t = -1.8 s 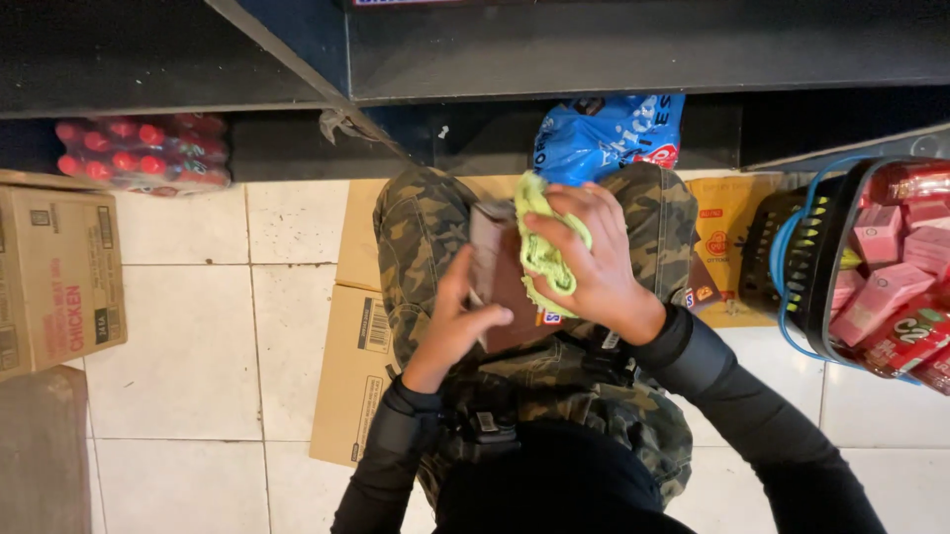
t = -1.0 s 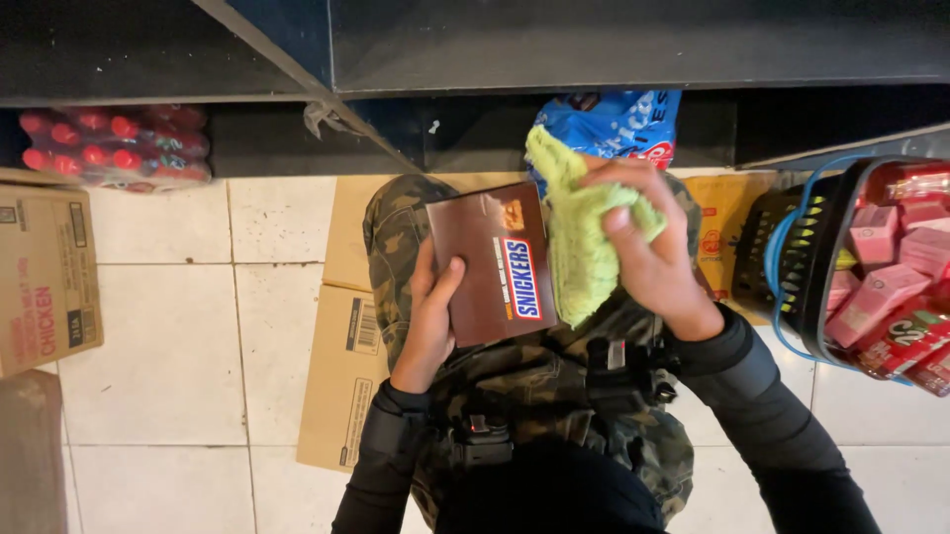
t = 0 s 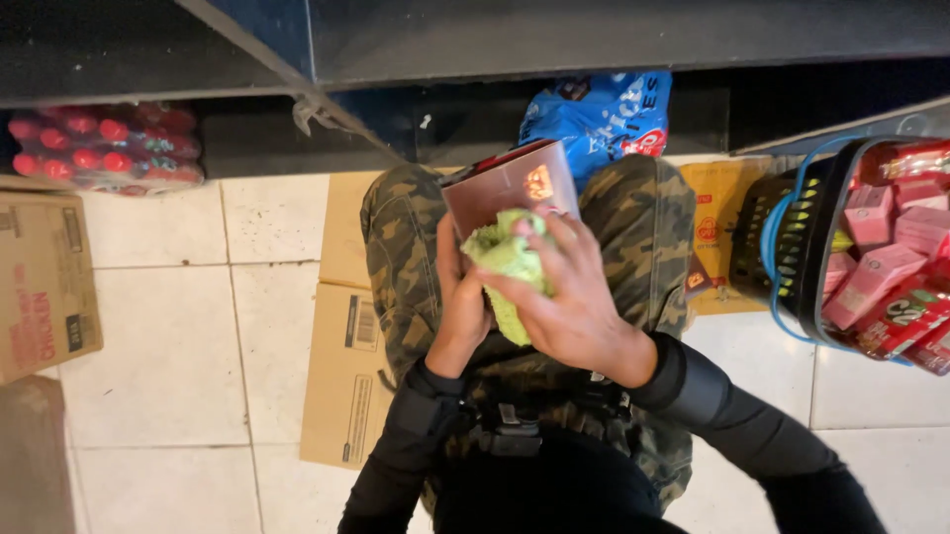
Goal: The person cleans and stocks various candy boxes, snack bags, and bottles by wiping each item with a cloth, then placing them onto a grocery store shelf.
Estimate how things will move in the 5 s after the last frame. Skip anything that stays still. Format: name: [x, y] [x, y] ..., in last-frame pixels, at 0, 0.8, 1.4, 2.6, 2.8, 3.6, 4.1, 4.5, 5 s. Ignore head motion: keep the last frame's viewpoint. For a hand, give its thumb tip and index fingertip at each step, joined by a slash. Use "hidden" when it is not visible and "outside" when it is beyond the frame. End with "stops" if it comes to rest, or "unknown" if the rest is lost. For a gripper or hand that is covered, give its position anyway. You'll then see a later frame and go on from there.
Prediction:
light green cloth: [508, 264] [536, 265] [572, 203] [597, 216] [568, 238] [504, 322] [536, 307] [636, 270] [947, 213]
brown Snickers box: [508, 208] [458, 224] [490, 255] [496, 197] [509, 228] [480, 236] [473, 225] [512, 216] [744, 139]
left hand: [490, 249]/[467, 201] [428, 238]/[430, 194] [449, 255]/[466, 215] [458, 223]/[509, 200] [481, 233]/[498, 192] [418, 245]/[485, 209] [424, 230]/[488, 195] [478, 238]/[498, 165] [711, 188]/[723, 108]
right hand: [508, 296]/[501, 255] [545, 318]/[512, 283] [565, 281]/[544, 224] [619, 257]/[574, 220] [595, 262]/[560, 227] [518, 346]/[512, 339] [515, 381]/[526, 315] [575, 325]/[650, 264] [924, 209]/outside

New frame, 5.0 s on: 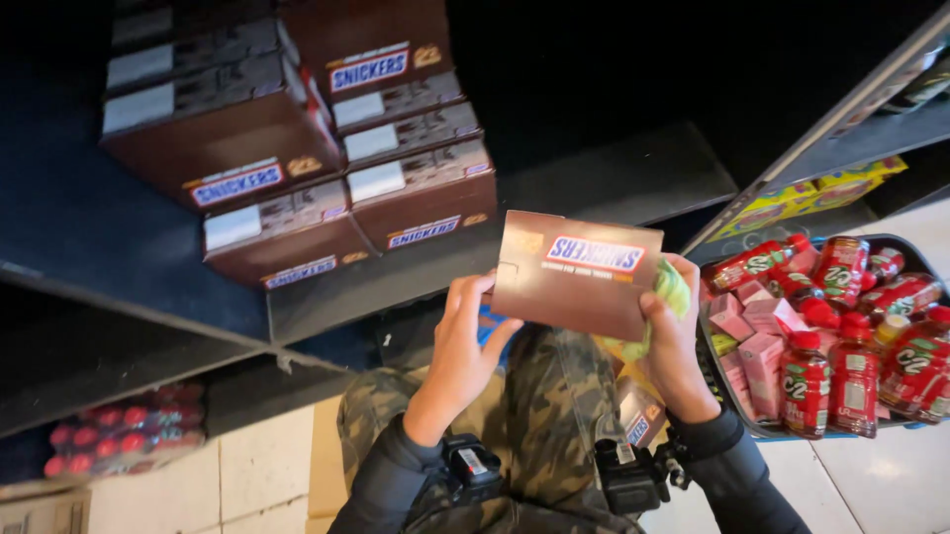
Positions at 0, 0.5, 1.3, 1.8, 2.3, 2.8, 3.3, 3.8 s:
light green cloth: [668, 294] [681, 219] [691, 397] [679, 435] [685, 432] [697, 438] [727, 405] [531, 402]
brown Snickers box: [576, 274] [579, 227] [505, 221] [505, 221] [505, 221] [505, 221] [505, 221] hidden
brown Snickers box: [641, 415] [641, 415] [641, 415] [620, 412] [623, 419] [642, 419] [643, 388] [498, 398]
left hand: [516, 319]/[495, 273] [540, 263]/[517, 240] [651, 381]/[648, 385] [614, 402]/[595, 395] [605, 408]/[599, 411] [641, 408]/[619, 404] [629, 384]/[638, 374] [453, 389]/[498, 347]
right hand: [646, 296]/[660, 262] [645, 234]/[694, 213] [681, 396]/[691, 373] [688, 419]/[677, 414] [699, 414]/[672, 406] [708, 421]/[683, 410] [745, 404]/[709, 370] [527, 458]/[519, 403]

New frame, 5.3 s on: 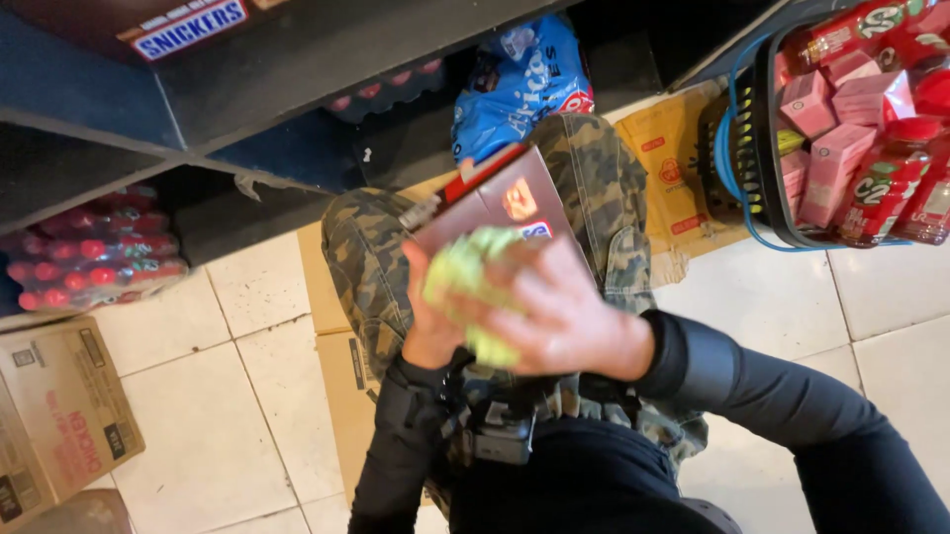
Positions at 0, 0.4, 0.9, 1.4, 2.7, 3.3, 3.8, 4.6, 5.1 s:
light green cloth: [475, 289] [504, 285] [531, 322] [508, 343] [556, 264] [574, 224] [659, 161] [562, 226] [593, 213]
brown Snickers box: [497, 223] [509, 222] [473, 220] [503, 243] [457, 231] [453, 211] [507, 198] [500, 174] [503, 205]
left hand: [399, 247]/[480, 203] [418, 243]/[497, 212] [356, 220]/[433, 150] [406, 226]/[486, 192] [375, 244]/[456, 170] [361, 266]/[406, 189] [403, 231]/[452, 189] [432, 239]/[455, 185] [465, 235]/[459, 194]
right hand: [483, 330]/[455, 287] [495, 317]/[475, 293] [529, 355]/[502, 335] [512, 380]/[481, 363] [519, 298]/[529, 308] [526, 309]/[558, 191] [594, 204]/[638, 145] [516, 274]/[540, 212] [542, 242]/[571, 185]

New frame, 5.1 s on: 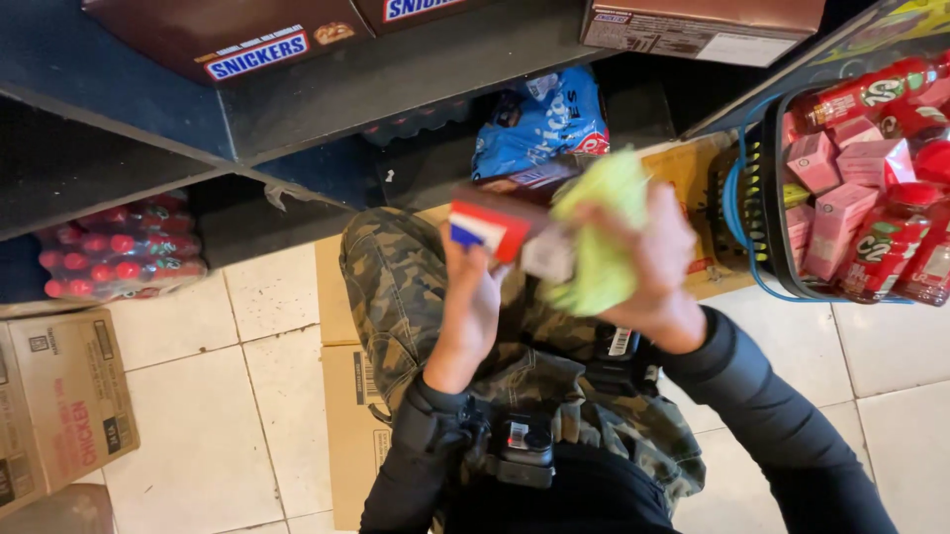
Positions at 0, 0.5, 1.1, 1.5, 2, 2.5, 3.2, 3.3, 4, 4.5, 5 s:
light green cloth: [603, 230] [643, 185] [556, 197] [535, 276] [665, 233] [698, 210] [707, 278] [740, 263] outside [763, 145] [671, 270]
brown Snickers box: [517, 220] [544, 244] [522, 228] [528, 216] [561, 254] [589, 269] [590, 251] [611, 229] outside outside outside
brown Snickers box: hidden hidden hidden hidden hidden hidden hidden hidden hidden [677, 169] [625, 232]
left hand: [479, 246]/[474, 208] [519, 260]/[512, 233] [506, 250]/[495, 232] [477, 269]/[480, 237] [558, 309]/[538, 223] [558, 305]/[507, 198] [551, 227]/[514, 185] [546, 189]/[511, 150] outside [585, 107]/[564, 103] [604, 197]/[603, 205]
right hand: [553, 256]/[584, 202] [577, 209]/[632, 149] [532, 256]/[518, 209] [526, 328]/[503, 271] [639, 264]/[598, 183] [685, 218]/[637, 194] [700, 295]/[666, 213] [719, 281]/[697, 194] outside [781, 131]/[756, 118] [709, 250]/[668, 242]

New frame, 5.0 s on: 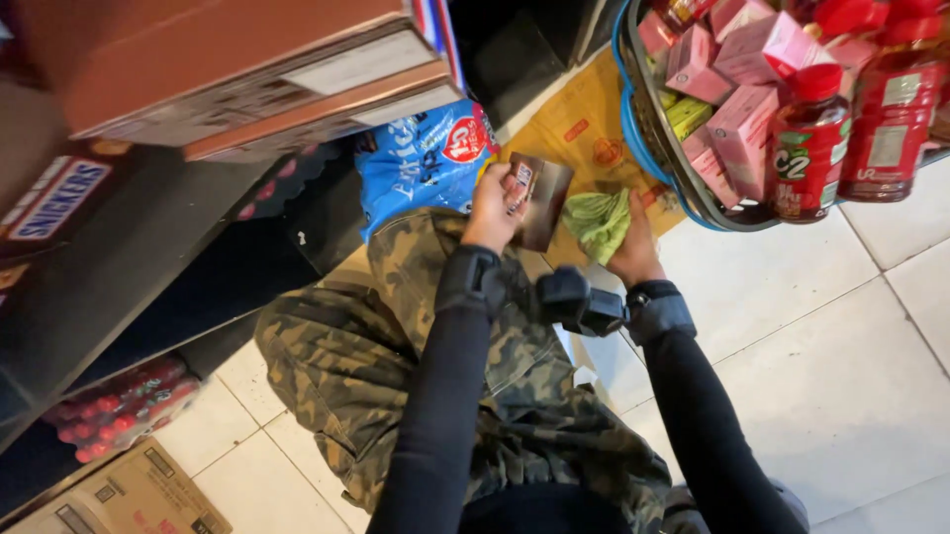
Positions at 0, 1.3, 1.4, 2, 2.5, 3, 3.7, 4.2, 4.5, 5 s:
light green cloth: [597, 223] [612, 252] [585, 281] [333, 375] [330, 404] [360, 393] [226, 490] [268, 444] [323, 415] [368, 395]
brown Snickers box: [534, 200] [522, 230] [489, 263] [274, 372] [247, 432] [200, 436] [284, 354] [304, 396] [393, 415] [370, 410]
left hand: [504, 165]/[506, 174] [532, 221]/[534, 208] [493, 255]/[504, 232] [217, 362]/[269, 322] [195, 411]/[256, 371] [143, 429]/[198, 370] [247, 357]/[303, 325] [241, 370]/[310, 305] [312, 348]/[386, 306] [323, 392]/[380, 325]
right hand: [631, 186]/[585, 192] [643, 212]/[585, 217] [623, 230]/[559, 238] [344, 323]/[294, 342] [344, 368]/[302, 361] [376, 357]/[333, 345] outside/[196, 477] [298, 499]/[227, 448] [338, 458]/[277, 434] [375, 440]/[331, 422]

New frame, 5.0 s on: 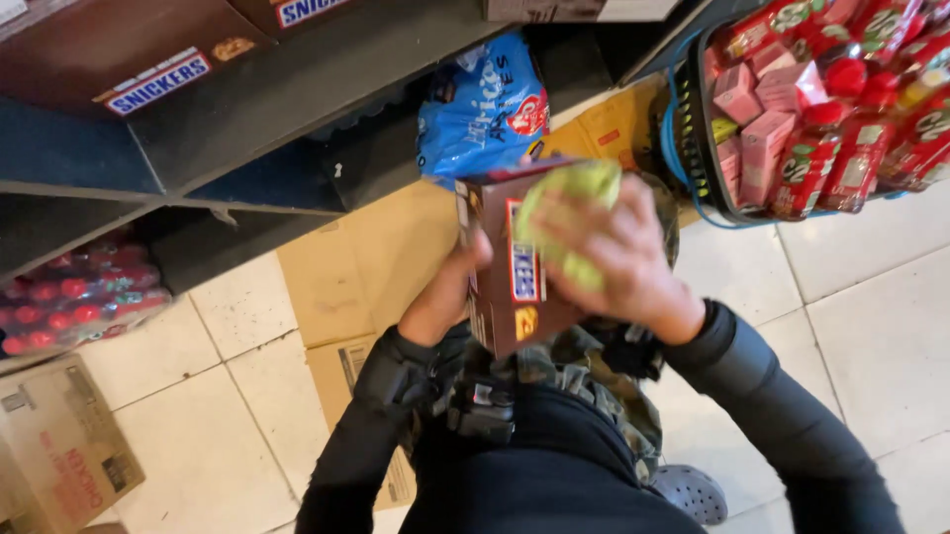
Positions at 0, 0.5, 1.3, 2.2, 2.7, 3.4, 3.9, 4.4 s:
light green cloth: [567, 215] [583, 216] [497, 234] [520, 295] [592, 200] [558, 251] [609, 234] [628, 234]
brown Snickers box: [522, 260] [514, 275] [504, 201] [471, 203] [499, 268] [515, 255] [536, 281] [515, 218]
left hand: [479, 237]/[520, 203] [529, 327]/[533, 214] [462, 213]/[502, 182] [386, 186]/[456, 157] [413, 222]/[480, 214] [500, 272]/[515, 214] [535, 314]/[556, 246] [474, 199]/[521, 182]
right hand: [543, 273]/[528, 234] [563, 260]/[560, 207] [477, 307]/[470, 277] [501, 323]/[486, 347] [558, 271]/[577, 200] [527, 302]/[534, 243] [589, 266]/[600, 204] [633, 285]/[653, 195]

